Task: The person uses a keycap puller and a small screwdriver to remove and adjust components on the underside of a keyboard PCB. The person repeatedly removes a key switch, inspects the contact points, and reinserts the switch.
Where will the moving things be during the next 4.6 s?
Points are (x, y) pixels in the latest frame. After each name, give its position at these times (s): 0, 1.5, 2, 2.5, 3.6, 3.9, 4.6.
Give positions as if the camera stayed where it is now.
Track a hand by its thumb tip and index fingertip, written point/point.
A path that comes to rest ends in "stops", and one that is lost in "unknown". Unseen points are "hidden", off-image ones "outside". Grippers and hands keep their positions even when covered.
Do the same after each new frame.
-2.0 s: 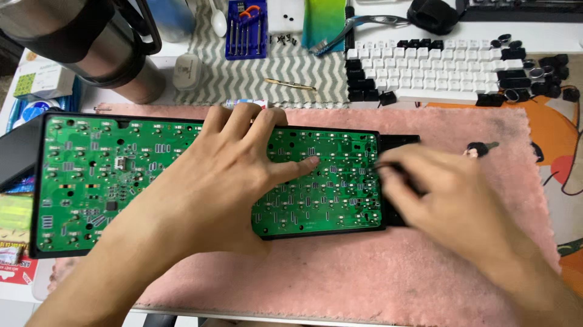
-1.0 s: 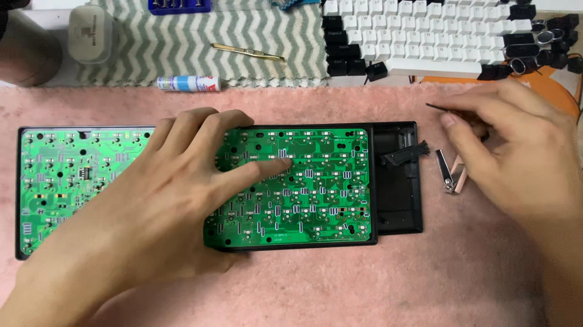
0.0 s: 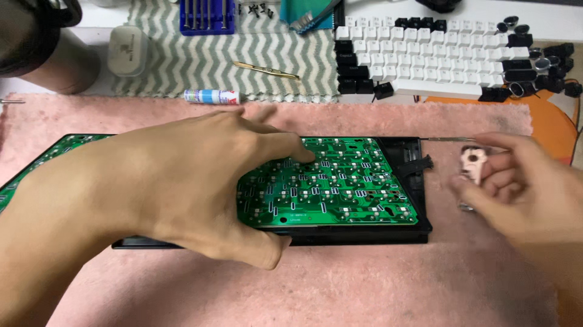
pink nail clipper with attached key: (471, 173) (349, 128) (348, 129) (344, 132) (356, 137) (358, 136) (359, 140)
left hand: (271, 251)/(307, 156) (271, 242)/(269, 202) (267, 241)/(281, 188) (272, 245)/(261, 199) (262, 245)/(257, 201) (262, 248)/(252, 203) (262, 252)/(246, 201)
right hand: (454, 182)/(476, 136) (383, 147)/(347, 110) (379, 148)/(358, 118) (359, 142)/(361, 127) (375, 143)/(361, 143) (375, 154)/(359, 139) (364, 158)/(363, 145)

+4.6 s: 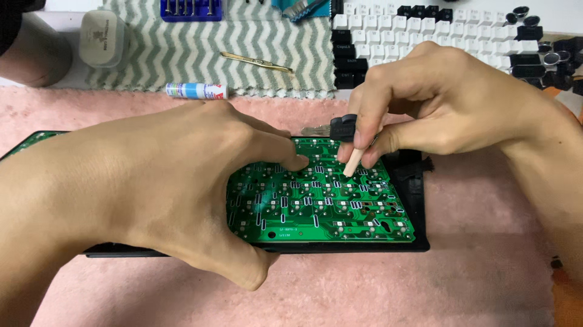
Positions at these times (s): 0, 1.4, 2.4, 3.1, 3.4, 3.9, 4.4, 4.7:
green keyboard PCB in black frame: (189, 186) (181, 192) (185, 195) stops
pink nail clipper with attached key: (361, 148) (358, 155) (451, 188) (466, 189) (462, 186) (473, 188) (479, 195) (465, 166)
left hand: (250, 264)/(233, 209) (247, 273)/(240, 212) (257, 272)/(304, 166) (256, 273)/(303, 167) (254, 273)/(303, 166) (255, 273)/(303, 168) (253, 274)/(304, 170) (254, 279)/(305, 180)
right hand: (363, 160)/(363, 147) (365, 158)/(373, 161) (453, 226)/(461, 191) (464, 222)/(483, 190) (455, 217)/(470, 189) (470, 216)/(493, 188) (488, 236)/(500, 185) (466, 195)/(481, 122)

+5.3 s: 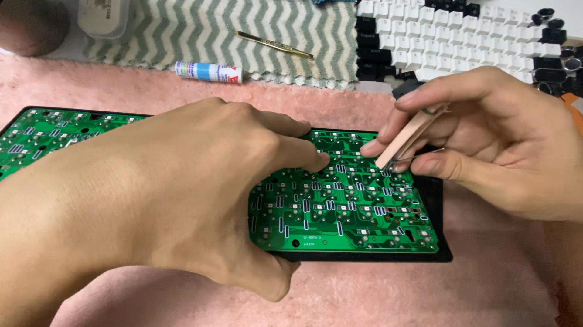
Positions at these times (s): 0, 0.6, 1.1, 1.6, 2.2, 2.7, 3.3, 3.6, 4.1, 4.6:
green keyboard PCB in black frame: (205, 184) (207, 185) (200, 189) (198, 187) (197, 185) (196, 186) (193, 185) (192, 185) (195, 183) (200, 187)
pink nail clipper with attached key: (411, 136) (403, 151) (402, 159) (399, 157) (404, 156) (400, 166) (415, 157) (455, 161) (498, 190) (484, 197)
left hand: (276, 280)/(314, 179) (275, 282)/(266, 210) (267, 282)/(248, 216) (265, 279)/(243, 214) (263, 283)/(255, 208) (267, 284)/(278, 199) (268, 283)/(278, 199) (267, 281)/(276, 201) (266, 262)/(315, 168) (273, 268)/(318, 169)
right hand: (415, 166)/(409, 110) (410, 183)/(394, 123) (414, 192)/(389, 131) (415, 183)/(382, 130) (395, 166)/(393, 151) (395, 158)/(398, 166) (418, 181)/(400, 136) (466, 188)/(458, 133) (507, 227)/(531, 183) (482, 224)/(506, 200)

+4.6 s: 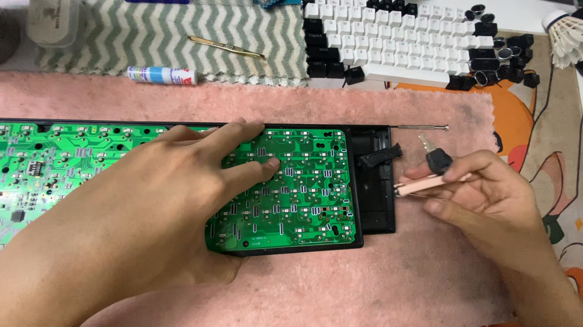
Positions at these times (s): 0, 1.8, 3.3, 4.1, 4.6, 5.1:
green keyboard PCB in black frame: (157, 191) (163, 185) (184, 180) stops
pink nail clipper with attached key: (432, 183) (443, 158) stops
small silver screwdriver: (420, 127) (470, 115) (383, 116) (354, 140) (342, 140) (341, 138)
left hand: (237, 265)/(273, 166) (261, 267)/(281, 170) (269, 262)/(289, 185) (277, 249)/(285, 179) stops
right hand: (432, 208)/(449, 184) (483, 128)/(476, 119) (368, 131)/(350, 139) (333, 156)/(331, 141) (326, 154)/(325, 138) (326, 151)/(323, 140)

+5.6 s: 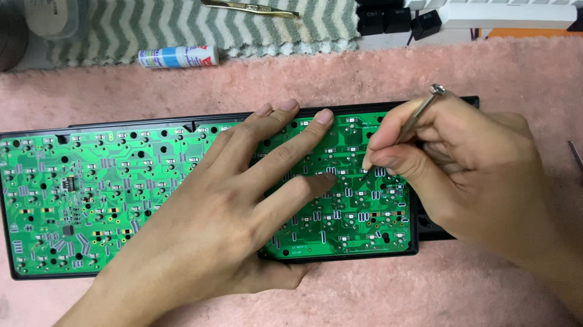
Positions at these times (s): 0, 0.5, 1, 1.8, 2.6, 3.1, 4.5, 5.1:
small silver screwdriver: (402, 136) (404, 133) (413, 131) (405, 133) (405, 129) (401, 129) stops

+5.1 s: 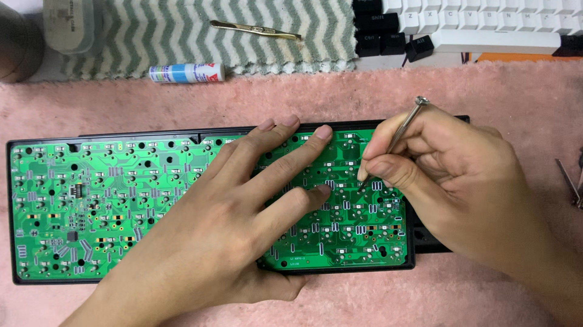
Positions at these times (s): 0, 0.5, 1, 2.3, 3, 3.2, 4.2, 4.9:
green keyboard PCB in black frame: (211, 205) (209, 205) (213, 207) (174, 201) (177, 199) (178, 200) (193, 200) (199, 203)
small silver screwdriver: (393, 145) (389, 144) (381, 143) (421, 239) (415, 236) (412, 241) (458, 228) (456, 209)
left hand: (322, 286)/(319, 193) (319, 285)/(318, 194) (312, 281)/(315, 202) (338, 267)/(356, 187) (336, 247)/(358, 183) (339, 255)/(360, 183) (346, 275)/(364, 193) (319, 281)/(361, 196)
right hand: (372, 160)/(370, 160) (369, 160)/(369, 160) (364, 159)/(365, 161) (397, 213)/(392, 205) (392, 209)/(387, 209) (389, 210)/(383, 209) (421, 203)/(429, 209) (420, 201)/(427, 199)

